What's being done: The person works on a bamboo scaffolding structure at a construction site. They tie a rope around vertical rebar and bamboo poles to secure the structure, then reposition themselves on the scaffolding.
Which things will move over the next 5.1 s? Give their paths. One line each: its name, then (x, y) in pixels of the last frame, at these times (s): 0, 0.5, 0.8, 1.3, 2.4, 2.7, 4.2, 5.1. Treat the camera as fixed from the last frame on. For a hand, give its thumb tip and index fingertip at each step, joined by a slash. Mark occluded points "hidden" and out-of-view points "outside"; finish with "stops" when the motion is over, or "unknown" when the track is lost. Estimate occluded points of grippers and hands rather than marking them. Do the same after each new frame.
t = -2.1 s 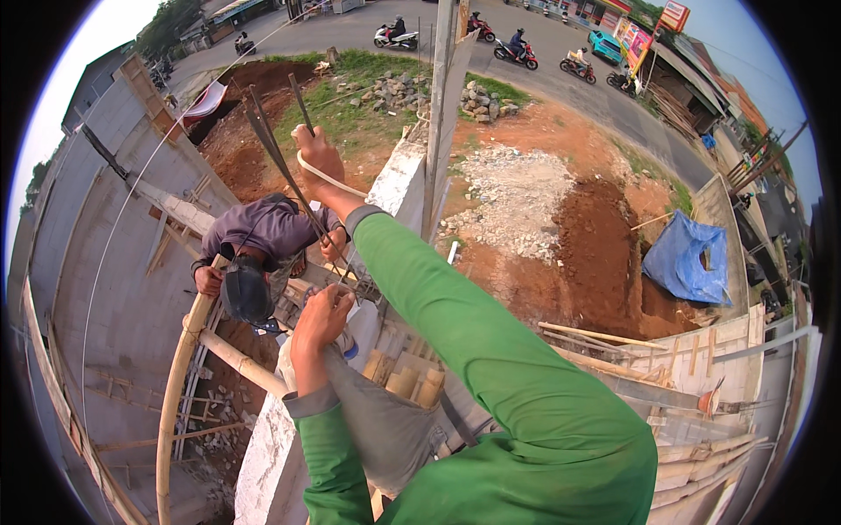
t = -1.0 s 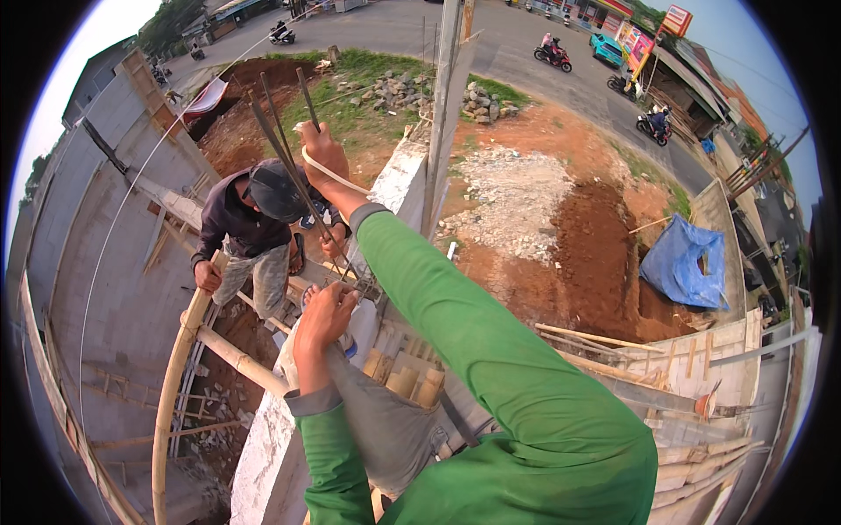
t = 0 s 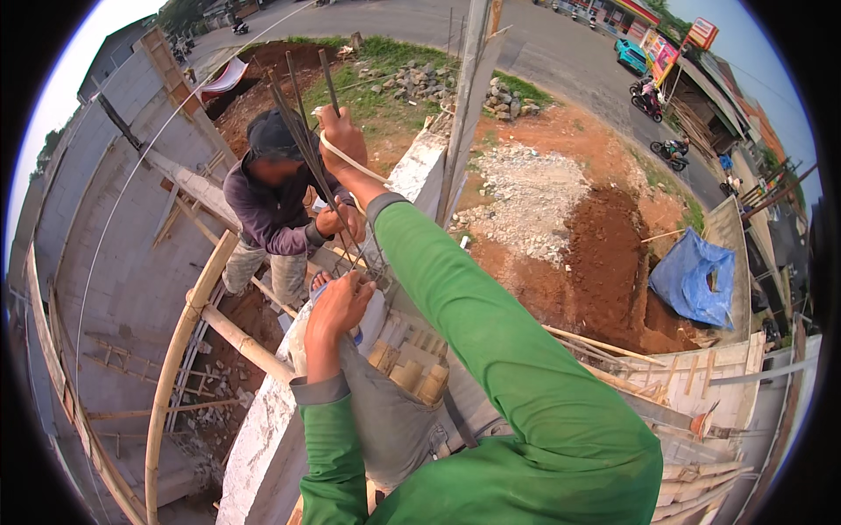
cream-colored rope: (346, 159) (349, 155) (394, 158) (417, 340) (473, 373) (470, 369) stops
left hand: (372, 285)/(363, 286) (368, 283)/(359, 284) (367, 284)/(359, 286) (387, 285)/(384, 250) (367, 271)/(357, 284) stops
right hand: (324, 124)/(326, 116) (325, 127)/(326, 117) (351, 128)/(359, 124) (366, 297)/(368, 288) (432, 355)/(441, 361) stops

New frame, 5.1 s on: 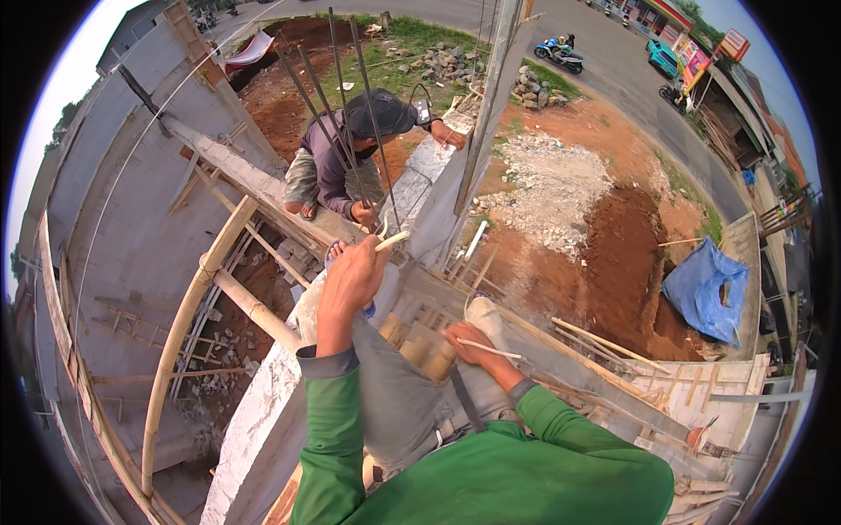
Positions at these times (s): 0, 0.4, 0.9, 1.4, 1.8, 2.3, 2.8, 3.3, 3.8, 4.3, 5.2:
cream-colored rope: (481, 346) (480, 345) (479, 346) (480, 347) (481, 346) (596, 256) (558, 393) (577, 394) stops
left hand: (388, 247)/(373, 253) (389, 248)/(374, 255) (388, 247)/(375, 255) (387, 250)/(375, 254) (387, 246)/(374, 253) (384, 244)/(369, 253) (375, 227)/(366, 236) (324, 86)/(330, 102) (313, 92)/(308, 99) (297, 90)/(287, 93) (290, 92)/(277, 95)
right hand: (443, 336)/(453, 341) (446, 334)/(452, 341) (447, 333)/(455, 341) (446, 335)/(455, 341) (447, 331)/(454, 337) (626, 243)/(625, 243) (555, 420)/(552, 425) (553, 423)/(545, 429) (545, 424)/(540, 428) (538, 424)/(535, 427) (539, 429)/(538, 430)

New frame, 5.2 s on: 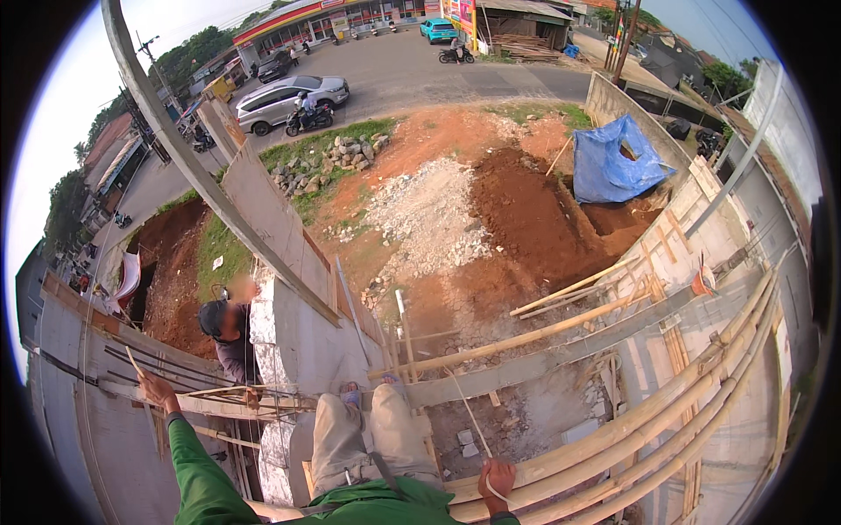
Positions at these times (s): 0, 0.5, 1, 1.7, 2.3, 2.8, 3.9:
cream-colored rope: (477, 427) (471, 431) (460, 447) (448, 457) (434, 463) (457, 491) (150, 355)
left hand: (140, 369)/(138, 371) (146, 369)/(149, 370) (150, 363)/(151, 362) stops
right hand: (486, 464)/(488, 464) (501, 459)/(502, 464) (506, 452)/(505, 457) (505, 452)/(504, 457) (506, 450)/(506, 455) (507, 450)/(507, 455) (514, 445)/(514, 451)

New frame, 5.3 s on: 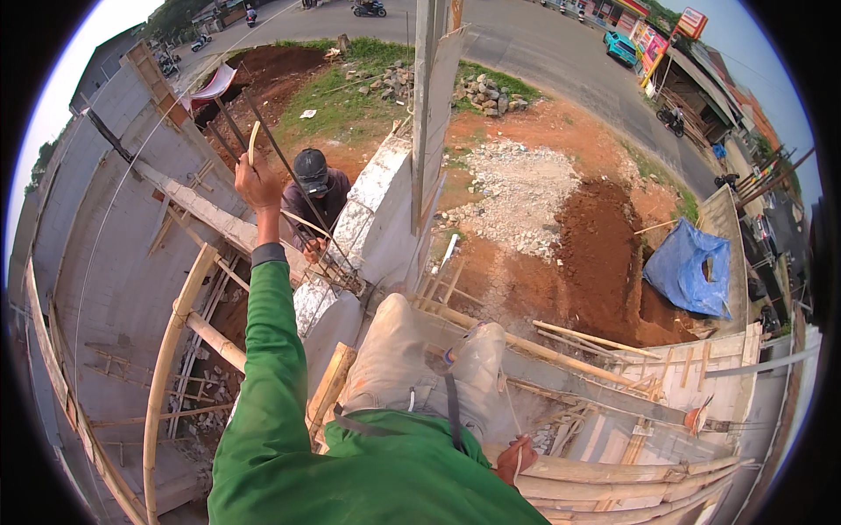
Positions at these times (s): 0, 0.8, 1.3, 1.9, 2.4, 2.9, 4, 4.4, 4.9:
cream-colored rope: (516, 440) (530, 420) (530, 420) (526, 419) (525, 451) (258, 138) (259, 142) (257, 145) (256, 133)
left hand: (254, 151)/(256, 154) (249, 151)/(250, 152) (250, 151)/(251, 154) (250, 151)/(252, 154) (253, 149)/(256, 156) (256, 151)/(259, 154) (257, 152)/(260, 155) (255, 153)/(258, 153) (261, 142)/(259, 135)

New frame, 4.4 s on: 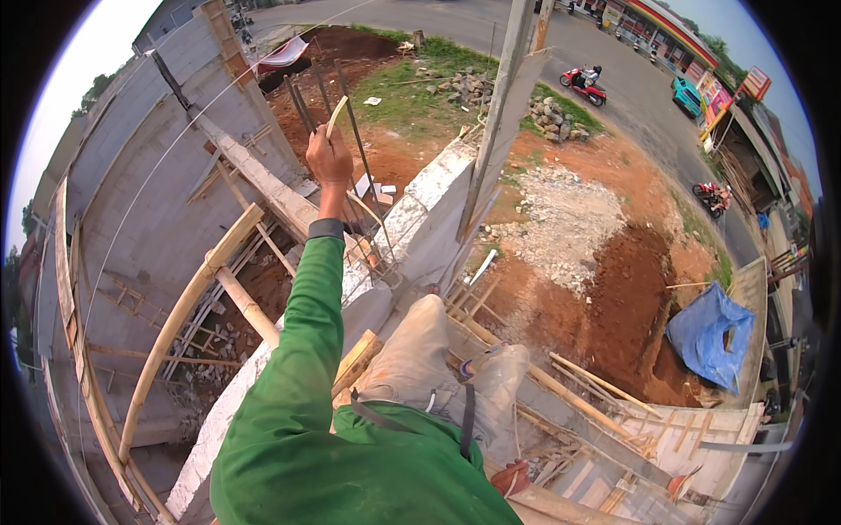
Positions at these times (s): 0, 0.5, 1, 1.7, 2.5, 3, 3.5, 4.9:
cream-colored rope: (335, 118) (337, 107) (337, 105) (521, 453) (533, 445) (537, 446) stops
left hand: (331, 126)/(333, 126) (339, 116)/(338, 109) (342, 112)/(353, 118) (342, 121)/(333, 118) (340, 120)/(332, 121) (339, 118)/(323, 113) stops

